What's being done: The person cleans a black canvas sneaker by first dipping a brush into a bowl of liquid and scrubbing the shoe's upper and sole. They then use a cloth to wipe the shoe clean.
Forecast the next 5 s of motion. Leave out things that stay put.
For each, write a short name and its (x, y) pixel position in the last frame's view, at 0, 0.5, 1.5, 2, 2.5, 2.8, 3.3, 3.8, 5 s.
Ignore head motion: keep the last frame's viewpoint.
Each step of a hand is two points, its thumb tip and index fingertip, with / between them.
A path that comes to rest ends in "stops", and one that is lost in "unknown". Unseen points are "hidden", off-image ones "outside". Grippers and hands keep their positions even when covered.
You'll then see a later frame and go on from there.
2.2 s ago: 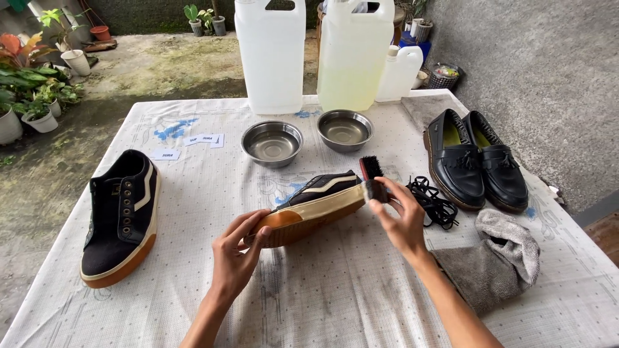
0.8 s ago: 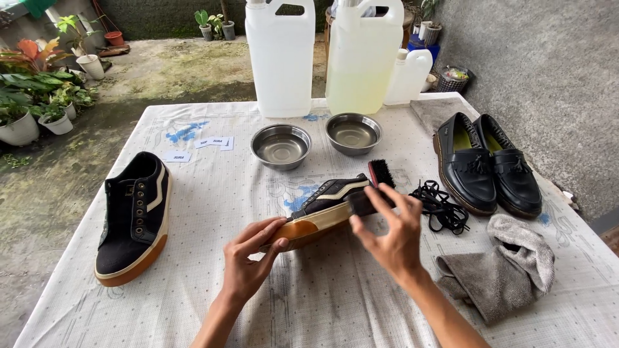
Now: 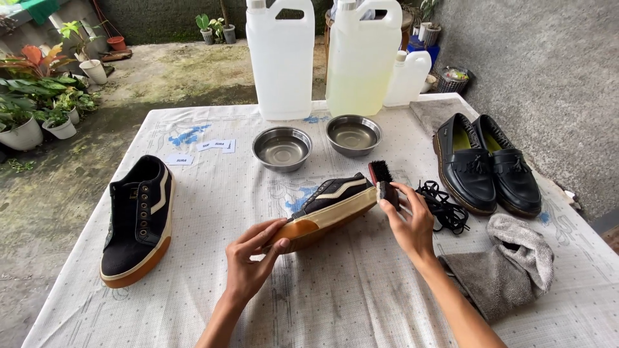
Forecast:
black canvas sneaker with gum sole: (324, 211) (326, 217) (315, 200) (305, 199) (302, 199) (306, 199) (307, 201) (309, 200) (314, 202)
dark scrub brush with pale bristles: (387, 194) (383, 198) (380, 189) (364, 188) (355, 194) (371, 186) (360, 187) (368, 188) (377, 184)
left hand: (287, 242)/(284, 222) (307, 263)/(304, 245) (261, 215)/(268, 201) (259, 215)/(264, 198) (260, 217)/(265, 200) (262, 219)/(267, 201) (265, 225)/(270, 204) (266, 227)/(271, 203) (273, 229)/(276, 206)
right hand: (383, 203)/(391, 186) (382, 210)/(384, 188) (372, 198)/(379, 178) (353, 202)/(364, 178) (341, 211)/(355, 182) (364, 195)/(372, 177) (351, 200)/(363, 176) (358, 199)/(374, 177) (368, 193)/(380, 173)

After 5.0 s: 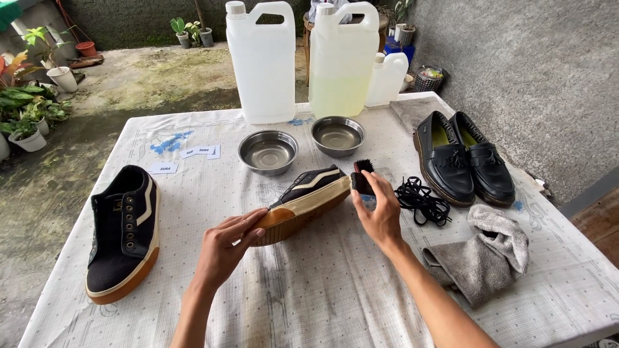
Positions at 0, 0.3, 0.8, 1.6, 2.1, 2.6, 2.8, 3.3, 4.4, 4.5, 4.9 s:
dark scrub brush with pale bristles: (362, 184) (320, 206) (359, 184) (298, 217) (296, 216) (298, 219) (253, 249) (254, 248) (289, 222) (287, 224) (298, 223)
left hand: (263, 233)/(264, 210) (253, 229)/(254, 209) (254, 229)/(256, 210) (269, 250)/(265, 219) (271, 258)/(268, 224) (271, 255)/(268, 224) (255, 246)/(264, 232) (254, 246)/(261, 248) (269, 257)/(267, 230) stops
right hand: (354, 192)/(365, 172) (305, 231)/(310, 197) (353, 192)/(361, 173) (286, 237)/(292, 207) (282, 236)/(290, 206) (276, 239)/(292, 204) (236, 281)/(240, 241) (230, 274)/(244, 233) (273, 238)/(282, 211) (270, 239)/(280, 213) (282, 240)/(293, 213)

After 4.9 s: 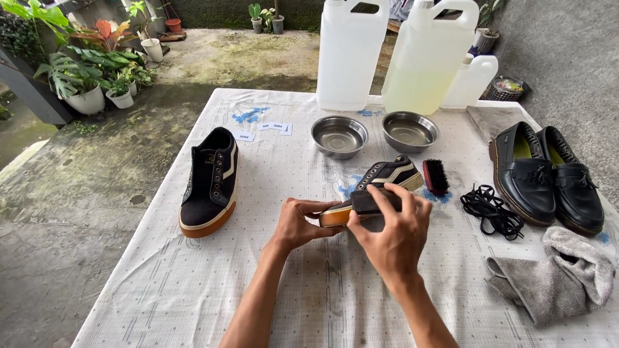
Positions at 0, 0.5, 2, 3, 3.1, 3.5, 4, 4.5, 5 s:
dark scrub brush with pale bristles: (374, 201) (374, 201) (382, 196) (355, 209) (382, 198) (339, 214) (366, 202) (360, 197) (363, 195)
right hand: (356, 214)/(371, 191) (357, 216)/(369, 188) (364, 210)/(376, 182) (335, 226)/(349, 193) (362, 213)/(376, 184) (322, 238)/(327, 208) (345, 220)/(358, 190) (340, 212)/(351, 186) (345, 211)/(356, 186)

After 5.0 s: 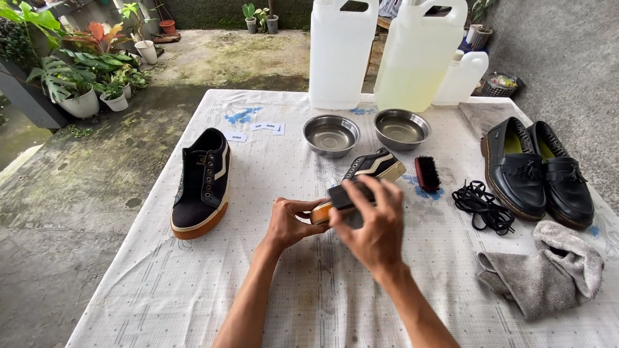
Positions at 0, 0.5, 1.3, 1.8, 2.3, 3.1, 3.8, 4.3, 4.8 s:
dark scrub brush with pale bristles: (352, 193) (323, 208) (360, 192) (359, 196) (362, 194) (362, 193) (418, 175) (435, 172) (419, 176)
left hand: (327, 225)/(326, 203) (325, 227)/(321, 217) (329, 228)/(326, 202) (327, 226)/(326, 200) (327, 225)/(326, 201) (325, 224)/(323, 197) (323, 218)/(322, 197) stops
right hand: (334, 209)/(344, 184) (307, 225)/(317, 199) (343, 208)/(354, 181) (341, 214)/(351, 185) (344, 209)/(356, 181) (343, 208)/(353, 180) (397, 186)/(409, 165) (418, 180)/(430, 162) (398, 190)/(409, 167)

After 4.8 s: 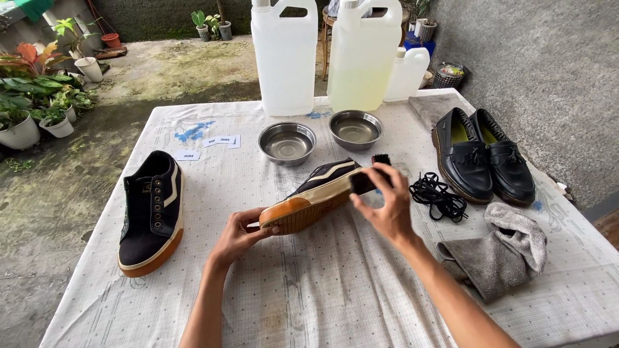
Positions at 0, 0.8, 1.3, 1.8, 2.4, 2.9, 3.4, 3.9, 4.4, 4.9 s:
black canvas sneaker with gum sole: (313, 197) (311, 198) (329, 205) (327, 205) (332, 207) (321, 209) (323, 204) (327, 201) (324, 206) (321, 204)
dark scrub brush with pale bristles: (367, 181) (359, 184) (413, 219) (424, 270) (417, 270) stops
grey cleaning cloth: (496, 250) (496, 250) (496, 250) (496, 250) (488, 244) (377, 241) (329, 228) (318, 229) (365, 227) (344, 221)
left hand: (277, 231)/(278, 212) (275, 232)/(277, 213) (279, 231)/(283, 205) (276, 226)/(280, 202) (291, 221)/(295, 206) (296, 225)/(296, 209) (297, 221)/(295, 204) (298, 221)/(296, 205) (297, 217)/(295, 203) (302, 217)/(297, 199)
right hand: (352, 195)/(361, 171) (349, 205)/(348, 176) (420, 231)/(412, 203) (416, 296)/(432, 257) (496, 257)/(502, 247) (395, 243)/(399, 230) (308, 246)/(306, 209) (311, 236)/(305, 203) (373, 231)/(361, 226) (346, 222)/(339, 195)

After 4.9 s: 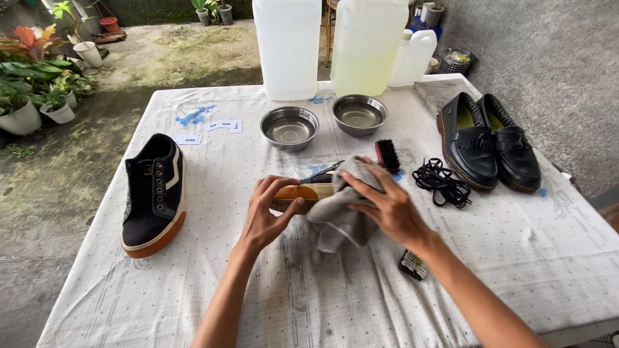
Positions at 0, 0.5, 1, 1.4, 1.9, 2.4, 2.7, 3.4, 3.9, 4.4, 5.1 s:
black canvas sneaker with gum sole: (323, 188) (329, 185) (333, 184) (331, 185) (331, 186) (333, 186) (329, 185) (330, 186) (325, 185) (318, 183) (343, 215)
grey cleaning cloth: (346, 205) (372, 198) (413, 206) (387, 201) (385, 197) (399, 207) (384, 200) (389, 193) (325, 209) (321, 207) (334, 258)
left hand: (304, 200)/(299, 183) (306, 197)/(301, 182) (300, 192)/(296, 179) (304, 194)/(299, 181) (305, 196)/(300, 183) (305, 196)/(300, 183) (305, 196)/(300, 182) (307, 199)/(299, 182) (311, 222)/(282, 170) (298, 262)/(291, 173) (294, 213)/(314, 188)
right hand: (348, 207)/(342, 178) (367, 207)/(358, 199) (426, 204)/(418, 195) (391, 198)/(387, 187) (388, 192)/(379, 179) (406, 197)/(404, 190) (386, 192)/(379, 175) (397, 177)/(396, 179) (323, 209)/(316, 193) (314, 210)/(308, 194) (340, 243)/(329, 226)

